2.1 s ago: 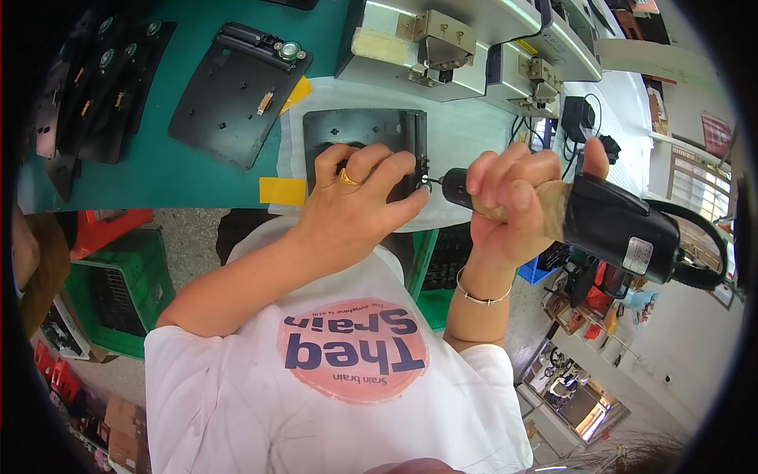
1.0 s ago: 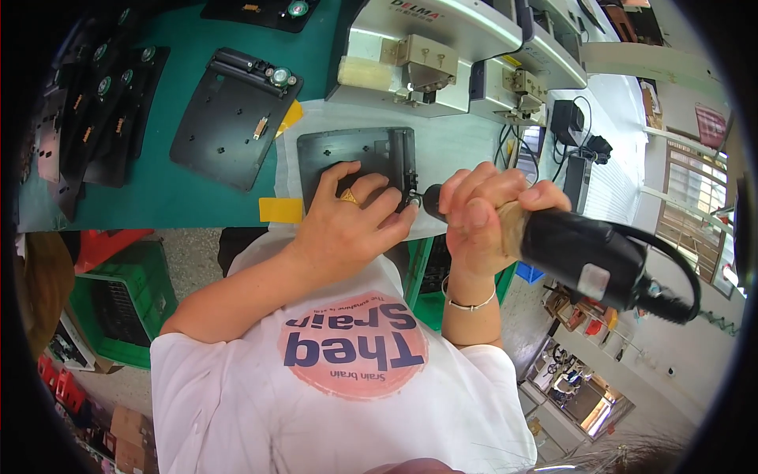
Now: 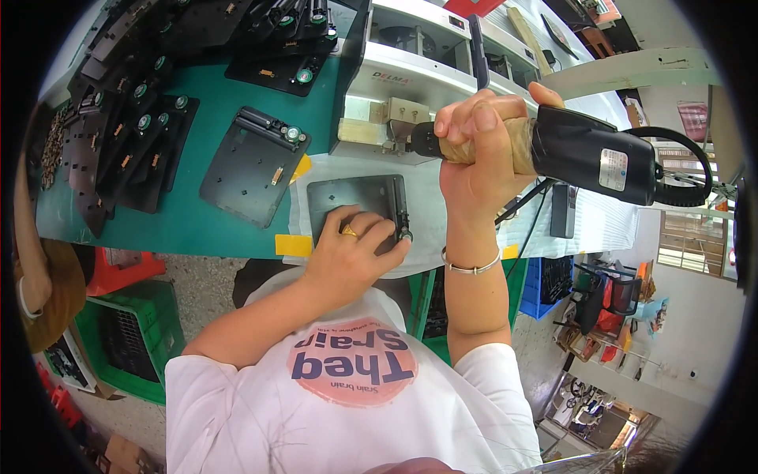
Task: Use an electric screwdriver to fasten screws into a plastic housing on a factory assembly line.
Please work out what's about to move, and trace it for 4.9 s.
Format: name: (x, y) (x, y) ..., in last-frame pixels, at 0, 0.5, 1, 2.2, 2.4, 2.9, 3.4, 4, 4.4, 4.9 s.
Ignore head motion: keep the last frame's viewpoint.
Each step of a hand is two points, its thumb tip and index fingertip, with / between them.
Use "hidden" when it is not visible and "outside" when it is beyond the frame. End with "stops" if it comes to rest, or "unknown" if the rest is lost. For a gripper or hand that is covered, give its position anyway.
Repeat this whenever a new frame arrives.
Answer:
black electric screwdriver: (551, 147) (527, 83) (539, 266) (515, 275) (508, 280) (586, 241) (595, 185) (575, 113) (588, 199) (502, 254)
left hand: (382, 256)/(403, 245) (390, 256)/(396, 236) (390, 253)/(399, 240) (390, 258)/(402, 242) (391, 257)/(403, 241) (389, 258)/(401, 243) (387, 257)/(398, 241) (382, 260)/(398, 242) (363, 263)/(379, 227) (359, 266)/(366, 247)
right hand: (483, 108)/(534, 79) (452, 71)/(457, 74) (495, 255)/(538, 212) (451, 255)/(506, 237) (457, 256)/(508, 243) (573, 211)/(606, 198) (573, 146)/(606, 145) (527, 105)/(553, 72) (568, 185)/(590, 146) (439, 251)/(486, 207)

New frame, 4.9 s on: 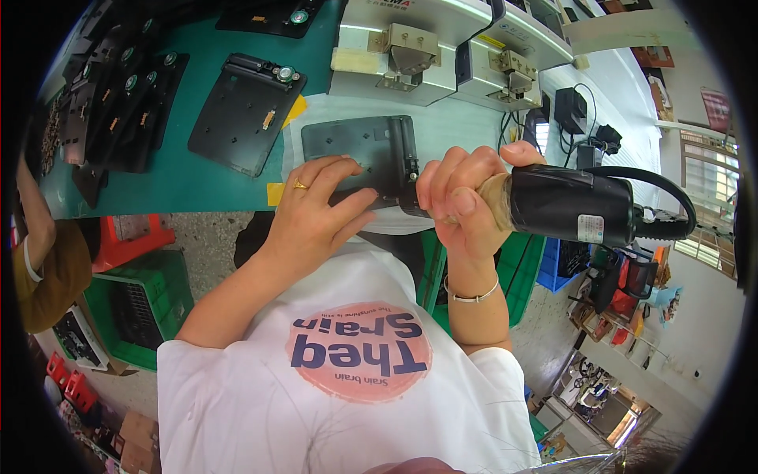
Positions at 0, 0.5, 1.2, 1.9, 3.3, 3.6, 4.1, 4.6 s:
black electric screwdriver: (527, 201) (508, 193) (483, 189) (480, 228) (612, 65) (631, 114) (494, 196) (473, 194)
left hand: (363, 220)/(369, 197) (362, 218)/(365, 199) (362, 208)/(361, 194) (363, 215)/(362, 202) (354, 214)/(355, 198) (346, 218)/(345, 189) (353, 219)/(348, 196) (356, 219)/(348, 198)
right hand: (450, 195)/(507, 143) (431, 182)/(480, 132) (377, 190)/(438, 116) (386, 202)/(447, 178) (574, 36)/(599, 28) (591, 76)/(608, 59) (403, 192)/(470, 127) (389, 188)/(453, 126)

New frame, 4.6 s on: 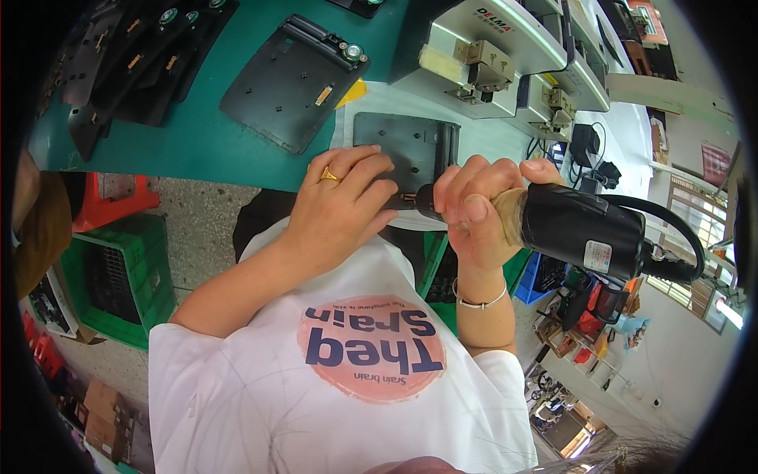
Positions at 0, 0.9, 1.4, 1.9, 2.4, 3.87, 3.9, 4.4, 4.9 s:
black electric screwdriver: (539, 222) (530, 232) (508, 257) (580, 254) (593, 239) (555, 213) (555, 212) (583, 226) (622, 216)
black plastic housing: (403, 160) (406, 161) (407, 162) (408, 162) (259, 117) (311, 75) (308, 75) (307, 68) (307, 68)
left hand: (387, 216)/(387, 194) (390, 217)/(389, 194) (389, 217)/(391, 193) (395, 210)/(417, 147) (238, 223)/(262, 103) (355, 67)/(343, 13) (357, 65)/(343, 11) unknown
right hand: (466, 200)/(529, 158) (464, 205)/(544, 173) (449, 222)/(515, 212) (569, 234)/(604, 209) (588, 218)/(615, 202) (543, 188)/(567, 166) (544, 188)/(567, 166) (576, 202)/(597, 180) (611, 186)/(634, 169)

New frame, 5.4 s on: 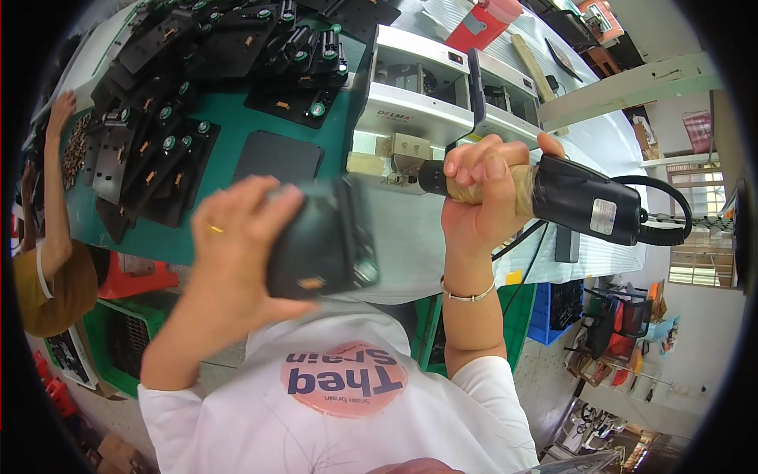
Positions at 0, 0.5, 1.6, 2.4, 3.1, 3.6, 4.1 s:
black electric screwdriver: (545, 193) (525, 170) (527, 272) (516, 270) (502, 277) (503, 278) (558, 228)
black plastic housing: (317, 237) (365, 262) (367, 244) (367, 246) stops
left hand: (304, 305)/(296, 195) (367, 307)/(382, 240) (381, 290)/(406, 278) (381, 289)/(408, 277) (383, 292)/(409, 281) (383, 291)/(407, 280) (386, 288)/(412, 277)
right hand: (490, 157)/(540, 128) (462, 145)/(520, 102) (486, 263)/(526, 222) (471, 264)/(516, 222) (448, 263)/(503, 242) (447, 256)/(493, 249) (529, 192)/(583, 171)

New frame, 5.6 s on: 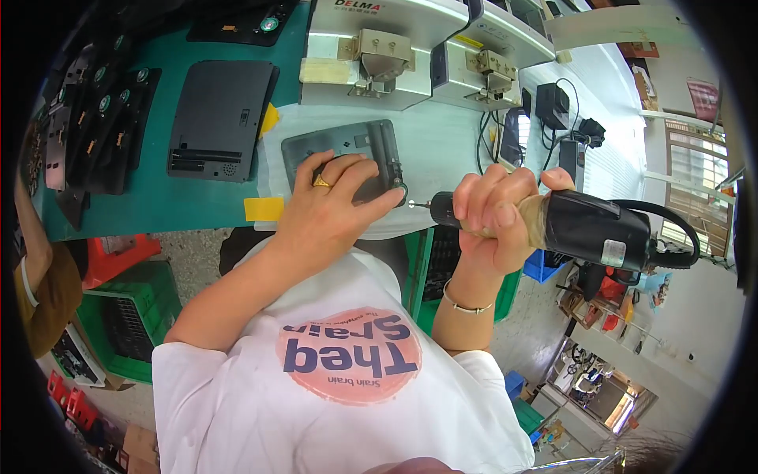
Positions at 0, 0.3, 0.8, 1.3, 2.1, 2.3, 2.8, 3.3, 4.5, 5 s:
black electric screwdriver: (554, 222) (544, 220) (527, 225) (520, 238) (627, 172) (612, 141) (609, 122) (603, 151) (475, 209) (463, 218)
left hand: (361, 210)/(392, 197) (365, 211)/(391, 199) (366, 212)/(391, 198) (367, 214)/(397, 196) (373, 226)/(393, 199) (371, 227)/(391, 198) (370, 227)/(393, 199) (342, 229)/(349, 204) (345, 225)/(351, 208) (350, 214)/(345, 207)
right hand: (503, 210)/(558, 169) (487, 206)/(542, 167) (452, 203)/(517, 167) (443, 207)/(511, 194) (610, 127)/(646, 133) (583, 91)/(622, 93) (567, 75)/(608, 68) (585, 122)/(606, 92) (355, 208)/(425, 126) (354, 227)/(415, 155)

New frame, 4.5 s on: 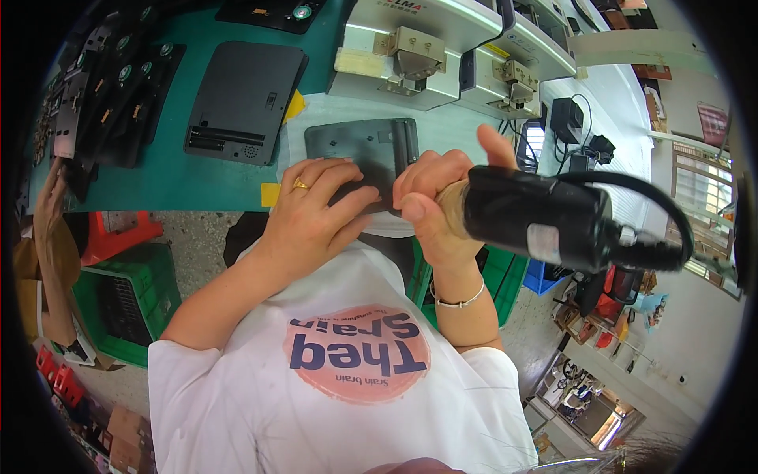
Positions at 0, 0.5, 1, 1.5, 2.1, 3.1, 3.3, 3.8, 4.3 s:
black electric screwdriver: (497, 210) (487, 217) (488, 223) (543, 204) (630, 165) (597, 191) (521, 220) (483, 224) (460, 231)
left hand: (360, 219)/(369, 202) (366, 208)/(362, 200) (368, 212)/(366, 201) (367, 215)/(367, 204) (357, 214)/(362, 202) (364, 220)/(363, 190) (361, 220)/(360, 190) (365, 223)/(363, 191) (368, 222)/(367, 186)
right hand: (378, 200)/(458, 124) (376, 219)/(445, 151) (398, 205)/(466, 181) (486, 187)/(542, 160) (610, 114)/(646, 125) (575, 178)/(612, 133) (449, 213)/(514, 154) (401, 210)/(472, 162) (370, 214)/(441, 179)

